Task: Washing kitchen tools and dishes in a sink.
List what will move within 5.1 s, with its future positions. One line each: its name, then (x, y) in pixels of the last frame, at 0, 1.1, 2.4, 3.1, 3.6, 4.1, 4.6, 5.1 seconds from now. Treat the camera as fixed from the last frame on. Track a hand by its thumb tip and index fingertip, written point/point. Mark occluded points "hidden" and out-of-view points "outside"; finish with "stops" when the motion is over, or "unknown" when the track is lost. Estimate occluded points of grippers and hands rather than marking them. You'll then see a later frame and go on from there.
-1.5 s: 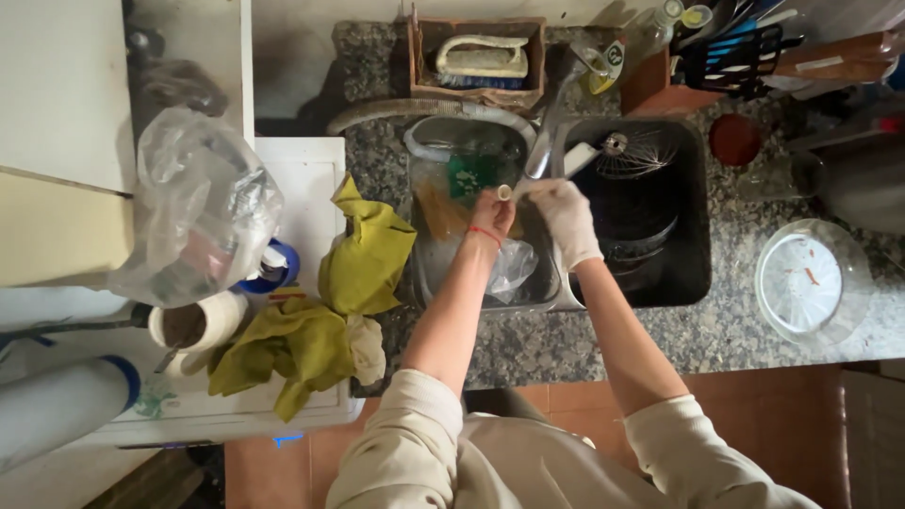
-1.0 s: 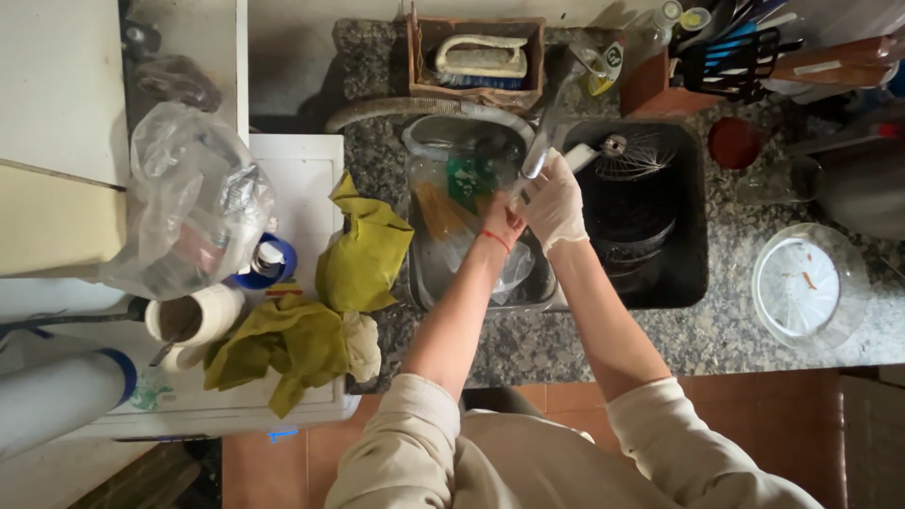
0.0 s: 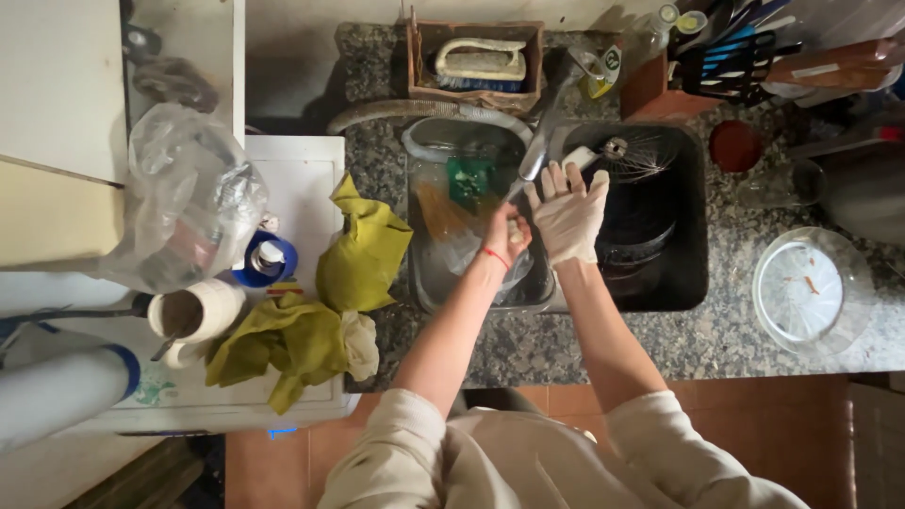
thin metal tube with a white round end: (515, 226) hidden (488, 220) (488, 209) (484, 209) (490, 212) (493, 211) (520, 183)
left hand: (515, 204)/(513, 213) (541, 239)/(537, 246) (481, 236)/(484, 252) (484, 235)/(477, 228) (469, 241)/(464, 230) (471, 249)/(469, 236) (478, 244)/(476, 238) (519, 175)/(522, 172)
right hand: (605, 173)/(568, 163) (545, 159)/(553, 140) (512, 180)/(503, 191) (509, 177)/(501, 186) (517, 177)/(504, 186) (515, 181)/(508, 190) (522, 184)/(508, 190) (531, 177)/(522, 171)

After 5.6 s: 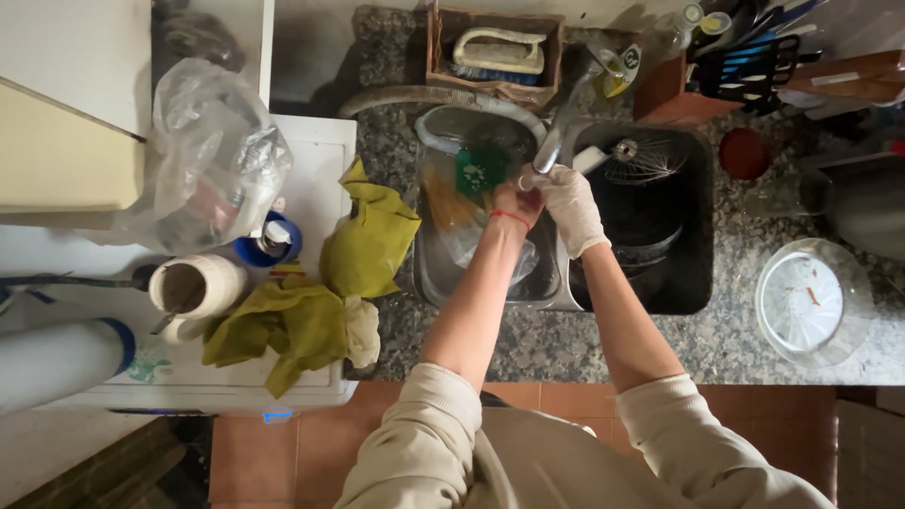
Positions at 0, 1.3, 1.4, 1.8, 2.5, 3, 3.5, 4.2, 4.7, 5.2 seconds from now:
thin metal tube with a white round end: (525, 182) (517, 199) (518, 197) (518, 203) (536, 182) (544, 165) (549, 184) (529, 183) (523, 196) (525, 197)
left hand: (520, 175)/(525, 170) (513, 181)/(513, 187) (512, 179)/(514, 189) (507, 188)/(516, 184) (519, 167)/(533, 170) (523, 145)/(544, 156) (528, 166)/(544, 184) (493, 165)/(503, 166) (476, 170)/(488, 174) (483, 173)/(489, 169)
right hand: (532, 177)/(526, 174) (666, 199)/(671, 194) (677, 205)/(679, 202) (698, 215)/(697, 209) (533, 194)/(530, 186) (536, 175)/(536, 167) (564, 198)/(560, 185) (553, 197)/(566, 187) (564, 211)/(575, 201) (559, 221)/(569, 207)

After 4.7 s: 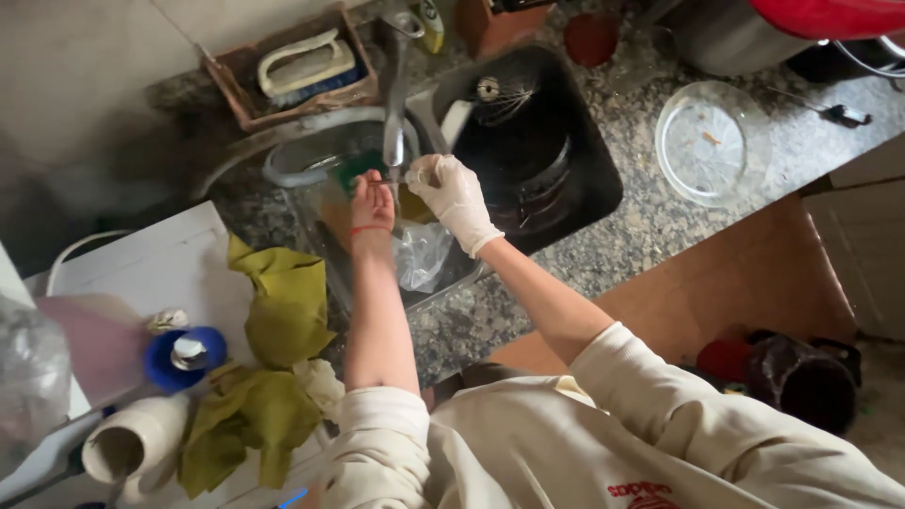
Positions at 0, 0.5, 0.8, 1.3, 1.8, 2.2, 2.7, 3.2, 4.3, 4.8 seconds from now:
left hand: (351, 178)/(364, 176) (360, 177)/(363, 170) (361, 171)/(363, 176) (376, 197)/(381, 185) (385, 188)/(391, 182) (390, 181)/(395, 179) (388, 179)/(393, 179) (384, 176)/(387, 168) (381, 181)/(376, 167) (400, 183)/(394, 175)
right hand: (411, 183)/(416, 168) (414, 194)/(415, 177) (421, 186)/(426, 170) (389, 204)/(395, 191) (388, 194)/(391, 177) (393, 188)/(396, 171) (390, 187)/(394, 170) (388, 182)/(397, 171) (435, 201)/(441, 201) (409, 182)/(403, 176)

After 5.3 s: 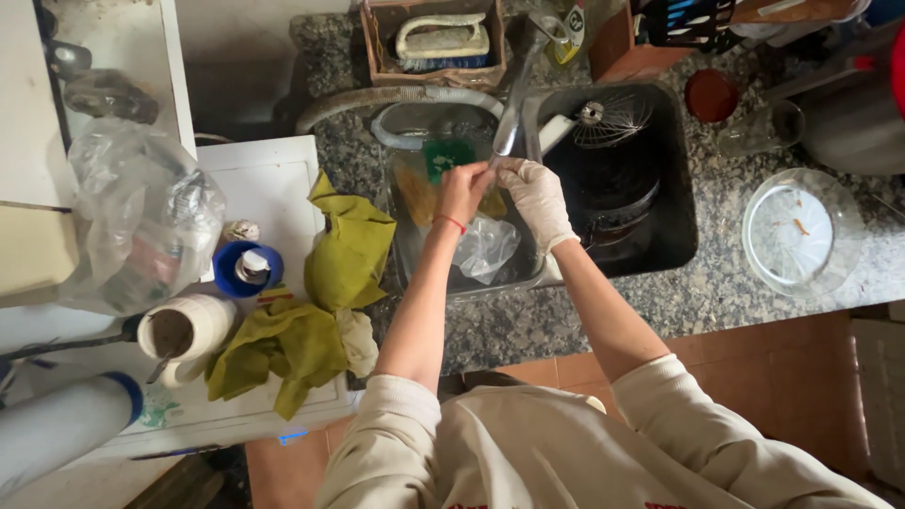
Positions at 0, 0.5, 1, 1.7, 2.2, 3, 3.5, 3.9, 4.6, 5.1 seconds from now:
thin metal tube with a white round end: (495, 168) (496, 168) (496, 168) (501, 167) (501, 169) (480, 169) (468, 176) (486, 163) (488, 198) (436, 159)
left hand: (492, 172)/(489, 162) (492, 172)/(488, 166) (493, 174)/(490, 166) (496, 165)/(496, 154) (504, 167)/(503, 156) (439, 144)/(454, 143) (416, 171)/(438, 170) (466, 163)/(474, 159) (472, 182)/(475, 180) (460, 158)/(463, 159)
right hand: (503, 174)/(499, 166) (503, 173)/(498, 166) (504, 174)/(499, 166) (509, 179)/(506, 169) (508, 180)/(503, 168) (499, 200)/(497, 172) (495, 185)/(495, 167) (503, 176)/(504, 154) (373, 19)/(372, 12) (484, 68)/(484, 70)

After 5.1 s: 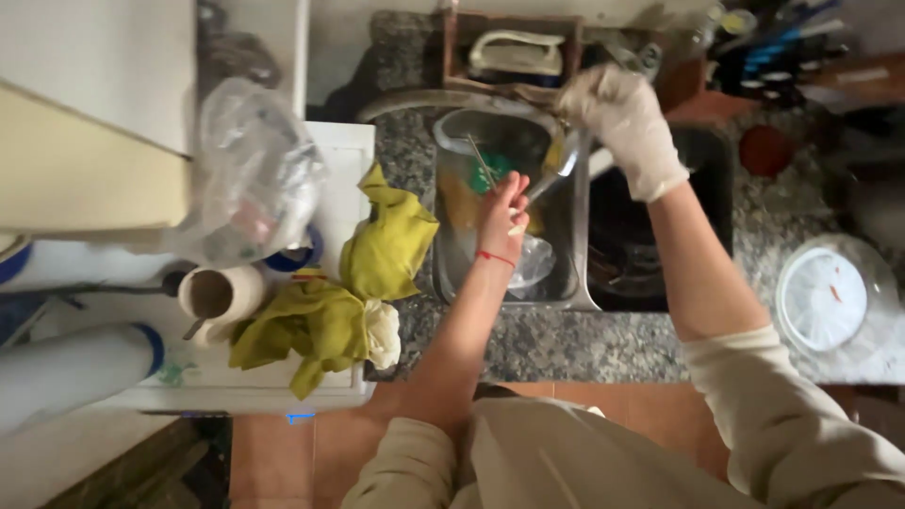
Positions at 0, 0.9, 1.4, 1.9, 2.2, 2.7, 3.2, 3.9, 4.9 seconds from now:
thin metal tube with a white round end: (489, 173) (530, 214) (543, 219) (538, 223) (536, 224) (520, 187) (516, 214) (518, 213) hidden
thin brown twisted wire brush: (549, 107) (594, 238) (578, 230) (572, 236) (567, 239) (619, 212) (597, 208) (584, 208) (560, 189)
left hand: (514, 176)/(515, 178) (519, 194)/(529, 190) (530, 200)/(547, 198) (526, 203)/(536, 208) (523, 201)/(535, 208) (517, 207)/(527, 208) (539, 213)/(516, 223) (533, 215)/(516, 223) (514, 200)/(498, 211)
right hand: (567, 97)/(566, 99) (614, 246)/(619, 244) (568, 230)/(577, 225) (563, 236)/(567, 230) (563, 242)/(569, 236) (663, 218)/(660, 216) (660, 189)/(659, 188) (629, 200)/(626, 198) (591, 177)/(597, 175)

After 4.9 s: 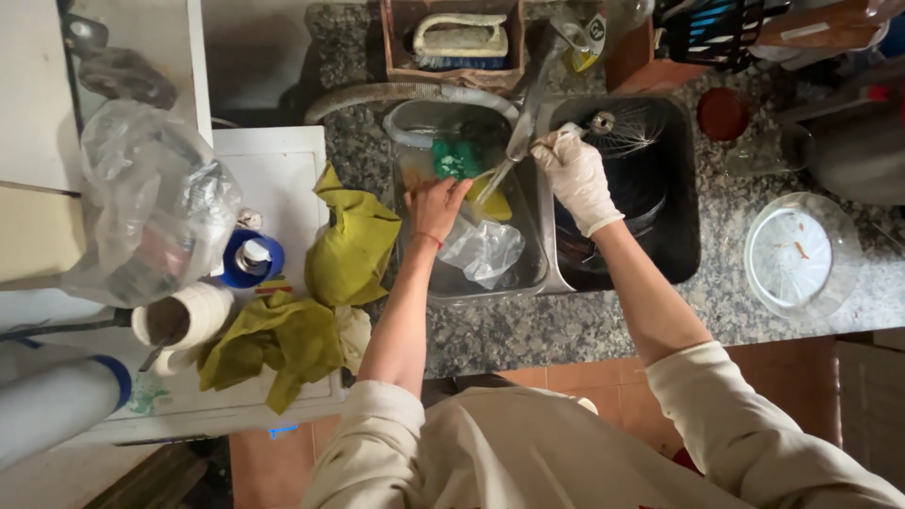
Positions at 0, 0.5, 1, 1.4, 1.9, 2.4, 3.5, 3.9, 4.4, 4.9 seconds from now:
thin metal tube with a white round end: hidden hidden hidden hidden (461, 185) (460, 187) (474, 211) (497, 177) (490, 169) (493, 163)
thin brown twisted wire brush: (509, 164) (511, 161) (516, 166) (514, 166) (519, 158) (587, 105) hidden hidden hidden hidden
left hand: (469, 181)/(455, 194) (468, 182)/(460, 188) (469, 186)/(463, 188) (468, 185)/(462, 188) (465, 185)/(464, 193) (469, 186)/(462, 193) (486, 183)/(488, 194) (478, 159)/(487, 154) (470, 148)/(492, 143) (480, 145)/(500, 134)
right hand: (538, 149)/(544, 146) (543, 147)/(539, 152) (557, 141)/(553, 149) (545, 149)/(547, 149) (549, 151)/(553, 148) (599, 88)/(591, 89) (556, 183)/(556, 171) (518, 180)/(518, 173) (510, 165)/(507, 163) (509, 165)/(507, 157)

